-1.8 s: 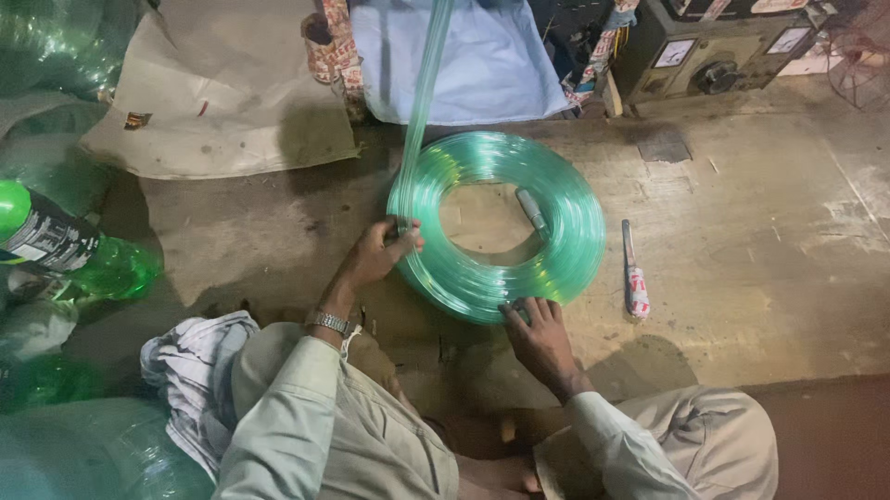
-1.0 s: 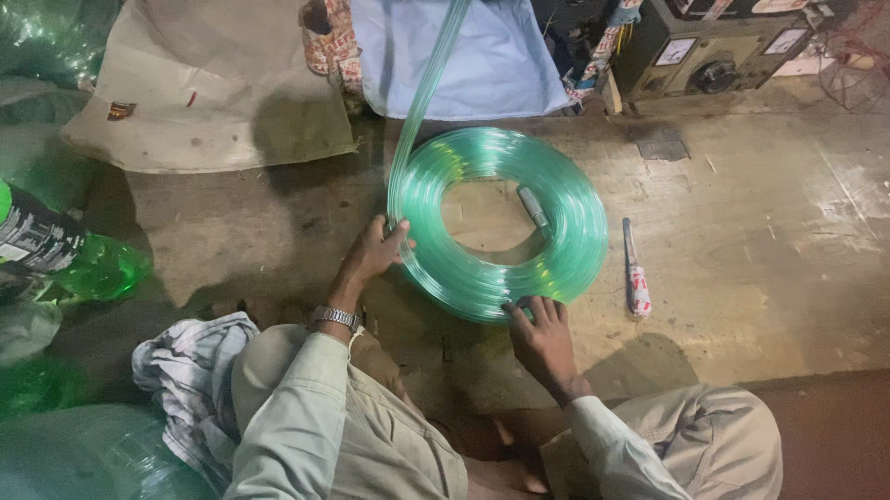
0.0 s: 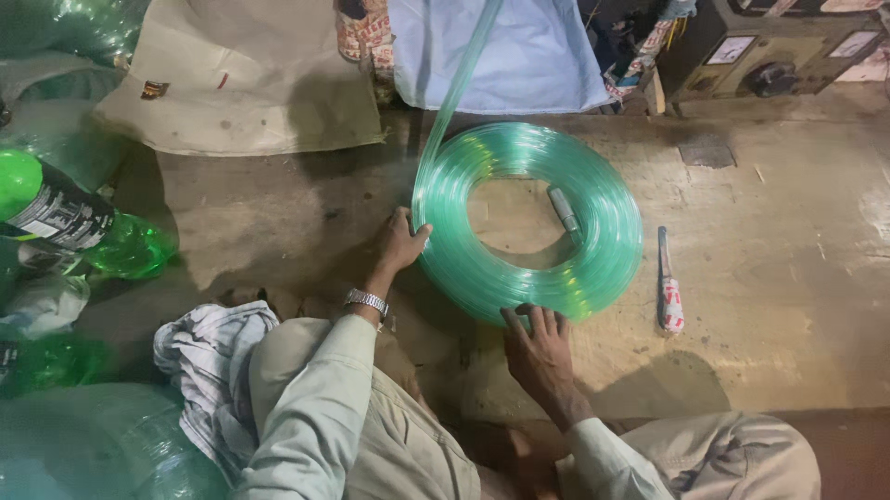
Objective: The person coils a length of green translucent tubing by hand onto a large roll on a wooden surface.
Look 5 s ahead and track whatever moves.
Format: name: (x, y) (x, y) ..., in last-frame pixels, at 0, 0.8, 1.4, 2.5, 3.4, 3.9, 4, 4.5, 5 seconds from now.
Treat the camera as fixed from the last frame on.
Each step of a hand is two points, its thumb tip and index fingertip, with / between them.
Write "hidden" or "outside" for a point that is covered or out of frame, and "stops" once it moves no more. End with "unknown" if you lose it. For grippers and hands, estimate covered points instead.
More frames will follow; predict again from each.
left hand: (429, 224)/(410, 215) (420, 191)/(409, 181) (420, 194)/(410, 182) (421, 172)/(426, 158) (421, 177)/(429, 160) (425, 153)/(436, 150) (427, 153)/(435, 149) (422, 163)/(433, 151) (424, 164)/(435, 150)
right hand: (508, 332)/(505, 312) (453, 295)/(447, 275) (455, 296)/(445, 273) outside (574, 52)/(579, 47) (577, 72)/(587, 61) (575, 72)/(584, 61) (571, 93)/(575, 80) (576, 109)/(582, 100)

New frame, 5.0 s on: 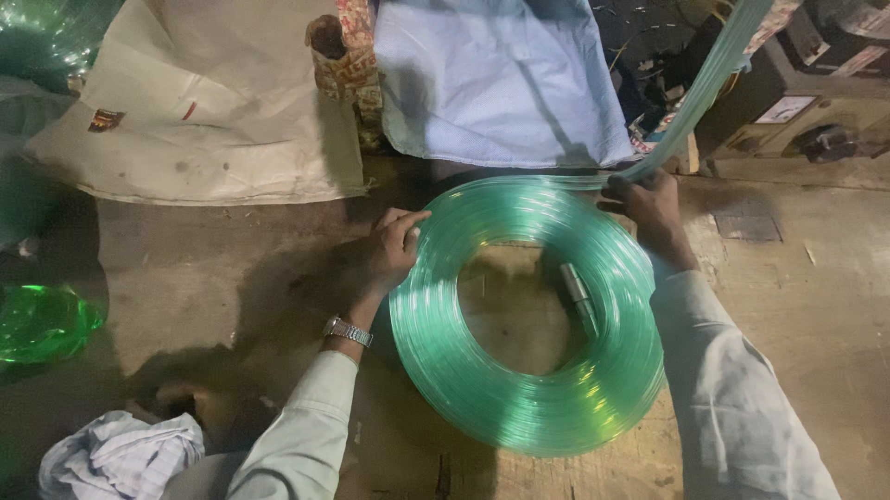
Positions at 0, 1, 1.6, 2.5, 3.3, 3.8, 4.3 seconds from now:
green translucent coiled tubing: (424, 303) (426, 298) (425, 297) (426, 290) (426, 294) (428, 290) (435, 285)
left hand: (413, 230)/(428, 213) (410, 231)/(425, 210) (414, 234)/(428, 213) (449, 196)/(470, 185) (431, 208)/(449, 194) (431, 209)/(446, 195) (679, 174)/(658, 100)
right hand: (603, 180)/(611, 167) (678, 176)/(692, 167) (686, 219)/(699, 210) (693, 249)/(707, 231) (691, 300)/(701, 283) (682, 327)/(693, 304) (706, 358)/(672, 321)

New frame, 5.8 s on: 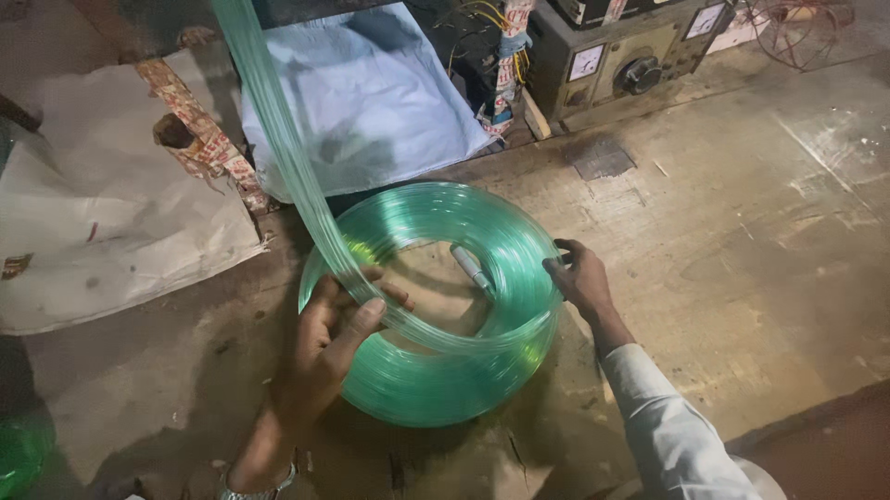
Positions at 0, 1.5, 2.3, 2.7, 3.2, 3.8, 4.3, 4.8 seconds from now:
green translucent coiled tubing: (341, 285) (337, 300) (335, 302) (335, 297) (335, 301) (327, 317) (319, 320) (317, 332)
left hand: (377, 304)/(383, 277) (405, 376)/(400, 345) (358, 352)/(338, 315) (329, 358)/(330, 330) (331, 365)/(319, 341) (318, 350)/(298, 317) (285, 303)/(290, 293) (282, 306)/(293, 303)
right hand: (547, 262)/(554, 242) (538, 316)/(561, 278) (526, 387)/(513, 364) (528, 385)/(511, 375) (531, 389)/(516, 380) (479, 434)/(464, 415) (449, 431)/(433, 418) (443, 430)/(424, 411)

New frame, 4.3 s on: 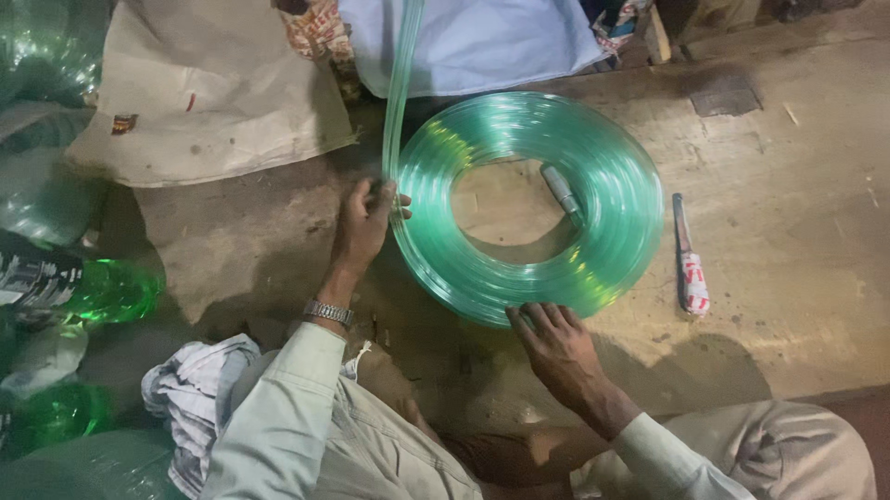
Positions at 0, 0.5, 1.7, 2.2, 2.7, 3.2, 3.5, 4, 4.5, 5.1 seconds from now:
green translucent coiled tubing: (420, 206) (415, 217) (414, 231) (418, 233) (416, 232) (418, 228) (414, 222) stops
left hand: (391, 183)/(391, 177) (387, 185)/(392, 187) (387, 181)/(384, 174) (391, 182)/(386, 175) (392, 184)/(382, 178) (389, 158)/(397, 141) stops
right hand: (528, 330)/(514, 316) (520, 329)/(506, 308) (467, 314)/(454, 290) (462, 320)/(452, 290) (452, 317)/(450, 288) (489, 5)/outside outside outside (541, 20)/(548, 30) (552, 47)/(560, 48)

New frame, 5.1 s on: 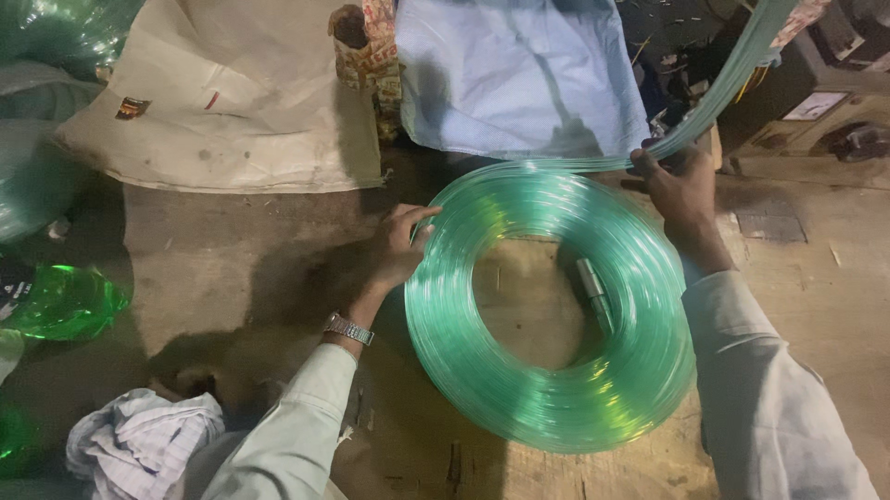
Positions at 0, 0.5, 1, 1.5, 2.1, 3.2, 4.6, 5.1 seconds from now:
green translucent coiled tubing: (439, 294) (439, 293) (439, 295) (440, 286) (444, 279) (441, 284) (497, 327) (497, 312)
left hand: (426, 224)/(439, 207) (428, 227)/(440, 208) (416, 213)/(431, 194) (481, 170)/(482, 159) (483, 174)/(481, 164) (451, 189)/(465, 173) (856, 239)/(845, 172) (692, 271)/(693, 194)
right hand: (628, 150)/(635, 151) (630, 160)/(642, 152) (642, 161)/(652, 161) (706, 159)/(704, 168) (722, 177)/(726, 169) (701, 253)/(712, 242) (718, 287)/(703, 286) (710, 284)/(700, 277)

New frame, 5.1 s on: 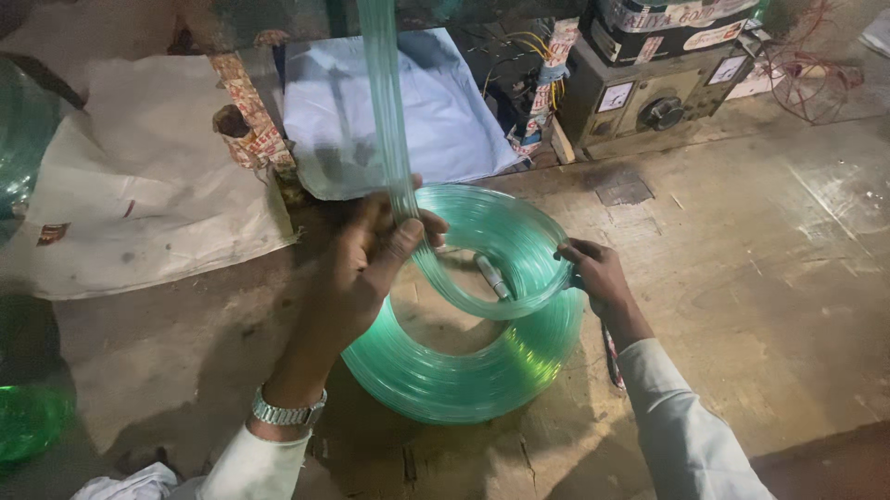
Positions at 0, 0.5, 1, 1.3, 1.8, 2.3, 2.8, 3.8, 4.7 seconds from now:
green translucent coiled tubing: (378, 308) (362, 285) (359, 290) (358, 297) (359, 298) (371, 291) (379, 287) (368, 288) (356, 297)
left hand: (414, 226)/(423, 182) (424, 256)/(434, 226) (428, 290)/(434, 260) (434, 297)/(437, 262) (424, 308)/(423, 272) (399, 284)/(389, 259) (381, 287)/(364, 260) (373, 304)/(369, 285) (364, 301)/(354, 296)
right hand: (559, 248)/(556, 245) (546, 261)/(569, 251) (556, 276)/(570, 255) (556, 279)/(566, 258) (519, 358)/(506, 338) (519, 368)/(508, 353) (544, 374)/(523, 360) (521, 399)/(498, 377) (509, 399)/(493, 388)

